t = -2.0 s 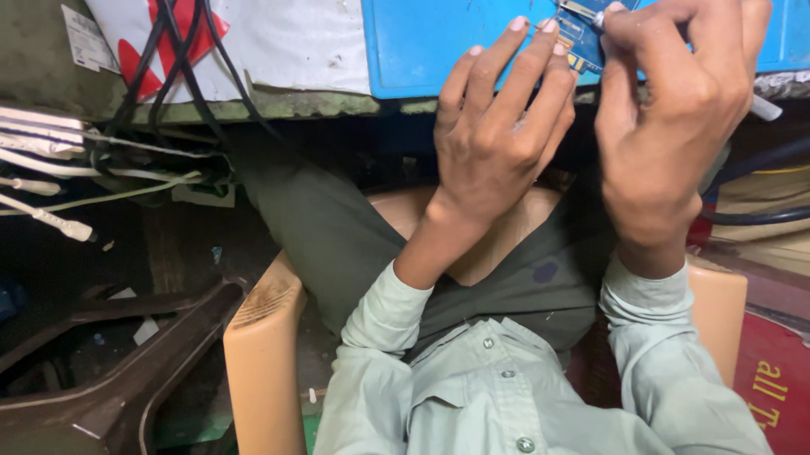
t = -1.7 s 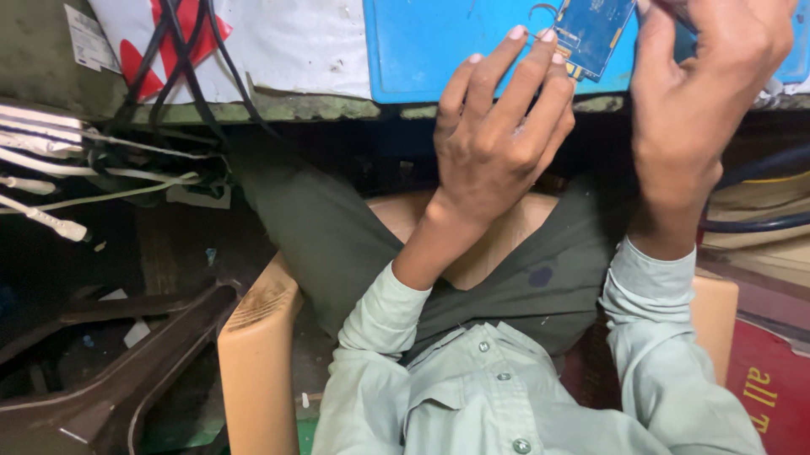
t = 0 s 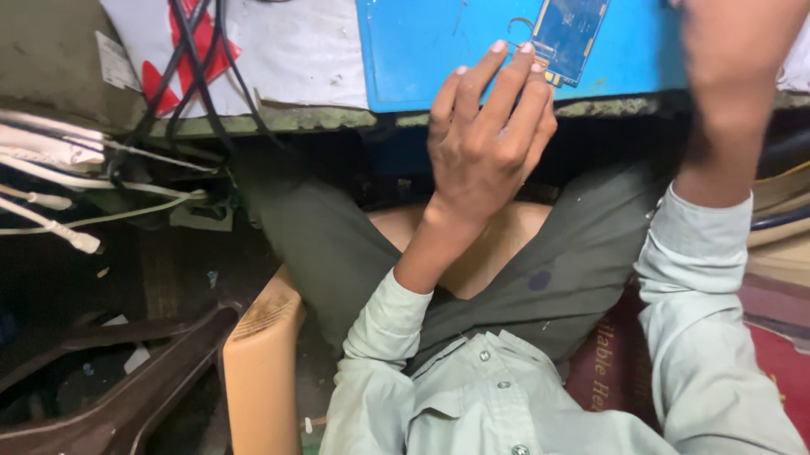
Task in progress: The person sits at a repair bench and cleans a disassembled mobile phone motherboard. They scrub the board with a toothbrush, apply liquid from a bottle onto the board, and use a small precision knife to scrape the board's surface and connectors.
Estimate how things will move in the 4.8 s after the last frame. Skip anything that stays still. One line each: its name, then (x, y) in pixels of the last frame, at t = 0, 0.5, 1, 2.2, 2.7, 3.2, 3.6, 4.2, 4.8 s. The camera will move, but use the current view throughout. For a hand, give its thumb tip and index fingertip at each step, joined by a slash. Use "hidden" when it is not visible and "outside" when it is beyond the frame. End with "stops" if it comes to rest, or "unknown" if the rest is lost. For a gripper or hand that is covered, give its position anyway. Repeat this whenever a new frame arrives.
silver precision knife: hidden (691, 105) (701, 77) (750, 127) (731, 125) (748, 125) (753, 145) (760, 143) (731, 128)
blue phone motherboard: (570, 32) (558, 43) (557, 43) (576, 34) stops
long thin adhesive strip: hidden (679, 28) (671, 14) (670, 75) (680, 78) (671, 93) (684, 103) (684, 112) (644, 99)
left hand: (543, 90)/(538, 72) (529, 99)/(521, 78) (524, 112)/(522, 92) (622, 102)/(643, 74) (640, 112)/(634, 95) (629, 101)/(645, 69) (614, 121)/(648, 86) (627, 120)/(621, 82) (619, 91)/(641, 60)
right hand: outside (730, 34)/(694, 61) (701, 27)/(676, 49) (694, 118)/(701, 69) (676, 101)/(683, 68) (698, 118)/(714, 76) (708, 134)/(725, 104) (715, 148)/(744, 115) (647, 132)/(666, 86)

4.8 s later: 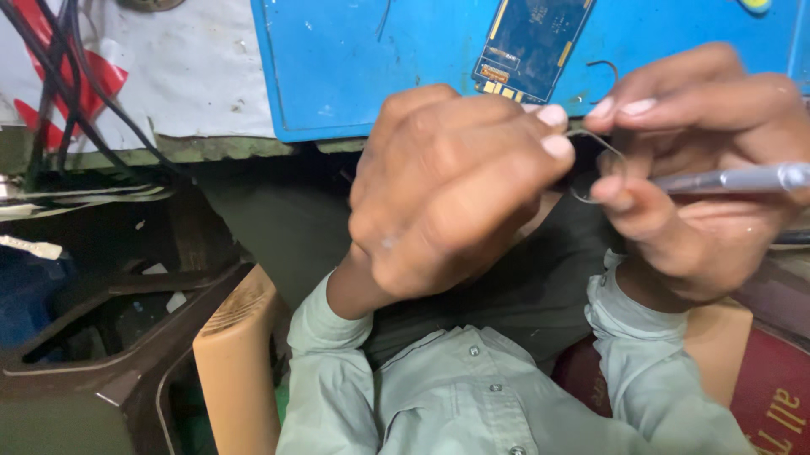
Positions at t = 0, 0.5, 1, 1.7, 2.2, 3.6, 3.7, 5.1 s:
silver precision knife: (734, 181) (739, 171) (739, 179) (749, 177) (704, 113) hidden hidden (759, 86)
long thin adhesive strip: (605, 145) (595, 161) (568, 144) (576, 157) hidden (275, 58) stops
left hand: (563, 140)/(559, 129) (561, 178)/(562, 183) (520, 164)/(509, 185) (527, 178)/(516, 230) (358, 72)/(367, 36) (502, 86)/(465, 43) (497, 78)/(461, 43) (436, 77)/(459, 31)
right hand: (623, 172)/(662, 108) (633, 183)/(668, 131) (643, 144)/(684, 136) (694, 123)/(706, 109) (766, 82)/(732, 80) (737, 71)/(706, 50) (740, 60)/(710, 40) (692, 42)/(663, 39)

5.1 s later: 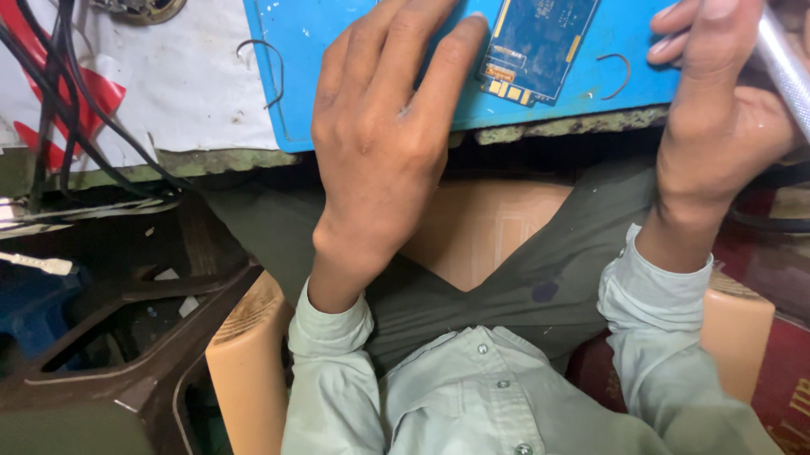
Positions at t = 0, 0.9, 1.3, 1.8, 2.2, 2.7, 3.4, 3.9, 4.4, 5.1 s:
silver precision knife: (782, 70) (766, 106) (789, 131) (692, 122) (693, 128) (685, 133) (661, 168) (653, 135) (693, 91) (583, 141)
blue phone motherboard: (542, 38) (542, 38) (542, 38) (545, 30) (544, 36) (540, 37) (535, 43) (533, 48) (537, 63) (546, 61)
left hand: (442, 76)/(464, 28) (438, 78)/(459, 26) (454, 81)/(473, 20) (493, 127)/(484, 31) (499, 129)/(485, 34) (501, 125)/(490, 50) (498, 129)/(489, 44) (489, 115)/(481, 49) (481, 86)/(489, 64) (477, 90)/(481, 66)
right hand: (709, 26)/(677, 24) (715, 30)/(691, 39) (779, 28)/(716, 32) (626, 114)/(647, 85) (630, 124)/(636, 97) (618, 126)/(635, 97) (576, 144)/(595, 112) (551, 146)/(576, 94) (714, 103)/(679, 71) (581, 84)/(613, 7)

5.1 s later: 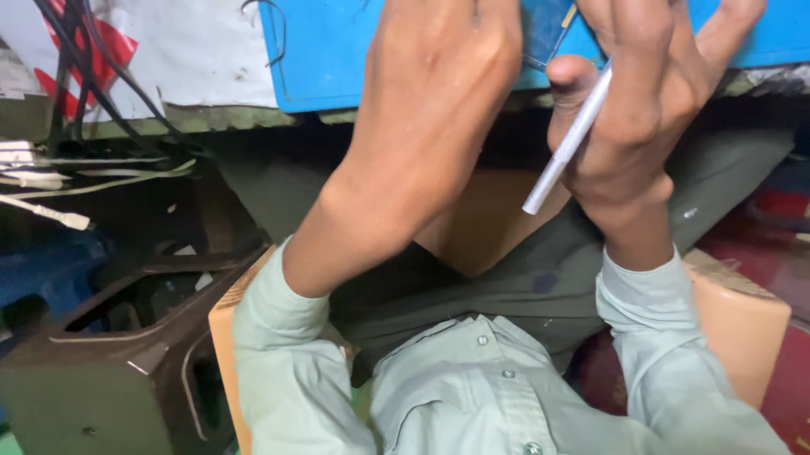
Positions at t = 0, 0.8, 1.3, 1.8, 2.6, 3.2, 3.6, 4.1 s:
silver precision knife: (585, 116) (599, 71) (654, 84) (671, 75) (667, 81) (692, 91) (670, 100) (680, 95)
blue phone motherboard: (547, 28) outside outside outside outside outside outside outside
left hand: (480, 62)/(483, 35) outside/(386, 2) (503, 18)/outside (535, 34)/outside (537, 54)/(523, 18) (516, 39)/(502, 1) (504, 25)/outside (515, 60)/(500, 8)
right hand: (585, 55)/outside (565, 25)/outside (595, 47)/outside (592, 50)/(625, 12) (575, 54)/(614, 27) (636, 105)/(671, 29) (629, 59)/(681, 32) (642, 107)/(652, 55)

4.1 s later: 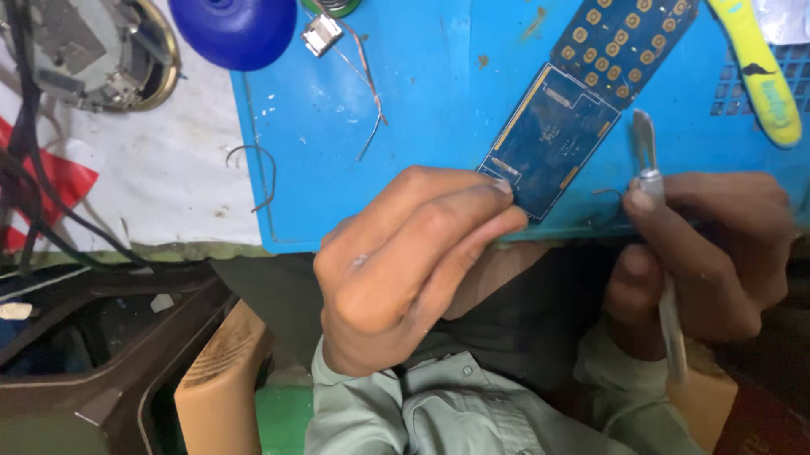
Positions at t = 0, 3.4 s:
blue phone motherboard: (582, 95) (541, 65)
clear plastic bottle: (787, 19) outside
left hand: (512, 225)/(502, 189) outside
right hand: (623, 241)/(635, 195) outside

